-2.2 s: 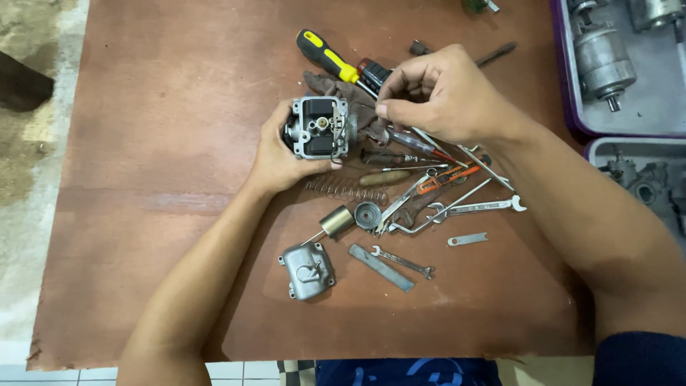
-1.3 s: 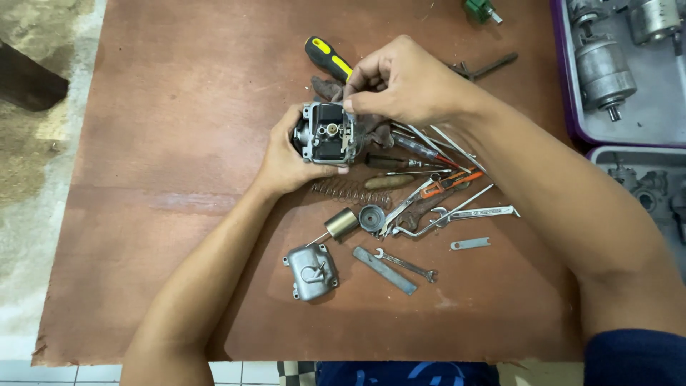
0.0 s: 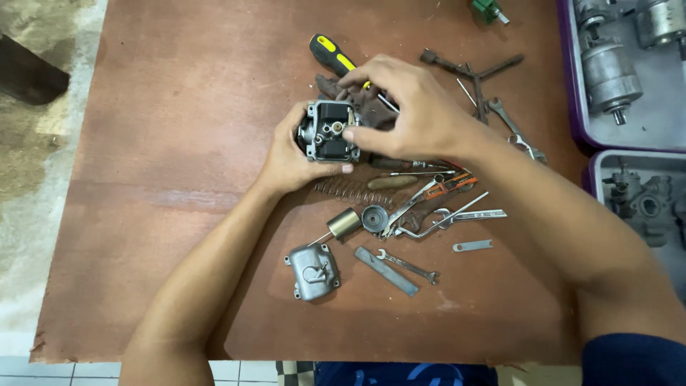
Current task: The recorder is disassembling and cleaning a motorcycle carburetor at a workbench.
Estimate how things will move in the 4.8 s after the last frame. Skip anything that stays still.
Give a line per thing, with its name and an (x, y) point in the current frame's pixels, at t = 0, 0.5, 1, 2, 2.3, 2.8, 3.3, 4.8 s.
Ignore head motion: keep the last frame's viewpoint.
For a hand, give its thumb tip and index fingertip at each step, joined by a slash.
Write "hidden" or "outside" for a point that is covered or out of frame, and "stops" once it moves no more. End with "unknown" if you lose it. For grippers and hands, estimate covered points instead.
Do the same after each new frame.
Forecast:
silver float bowl cover: (313, 271) (311, 270) (314, 256) (363, 73) (355, 80) (340, 103) (339, 107) (340, 109)
left hand: (347, 173)/(329, 112) (350, 164)/(326, 107) (354, 164)/(329, 103) (347, 162)/(326, 103) (346, 164)/(326, 100) stops
right hand: (356, 135)/(344, 87) (335, 314)/(307, 267) (328, 287)/(312, 244) (372, 106)/(387, 45) (361, 113)/(363, 55) (350, 137)/(342, 86) (346, 139)/(339, 88) (349, 135)/(337, 90)

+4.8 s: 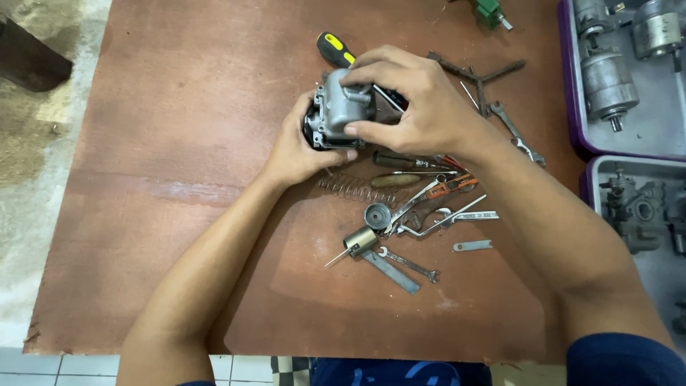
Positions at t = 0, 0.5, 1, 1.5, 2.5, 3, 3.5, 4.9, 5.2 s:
silver float bowl cover: (346, 104) (346, 95) (346, 92) (343, 106) (345, 110) (346, 110) (347, 113) (333, 119) (333, 120)
left hand: (349, 158)/(332, 91) (352, 157)/(331, 91) (354, 154)/(331, 89) (353, 156)/(330, 90) (351, 158)/(330, 86) (353, 156)/(330, 87) (340, 150)/(322, 73) (310, 124)/(332, 90) (306, 118)/(332, 89)
right hand: (356, 131)/(346, 84) (356, 101)/(345, 67) (356, 96)/(345, 65) (351, 130)/(339, 85) (360, 140)/(347, 96) (361, 140)/(347, 94) (390, 114)/(359, 94) (358, 132)/(343, 110) (352, 134)/(343, 110)

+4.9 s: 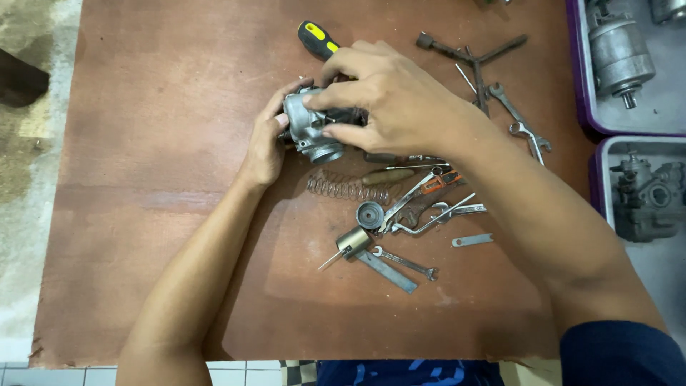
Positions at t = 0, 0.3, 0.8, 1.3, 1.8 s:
silver float bowl cover: (309, 116) (308, 117) (313, 112) (318, 115) (331, 116)
left hand: (286, 122)/(310, 82) (278, 118)/(309, 81) (262, 116)/(303, 76) (240, 113)/(307, 93) (236, 110)/(299, 112)
right hand: (334, 130)/(313, 108) (328, 132)/(316, 107) (302, 179)/(308, 91) (336, 156)/(323, 102) (381, 142)/(344, 110)

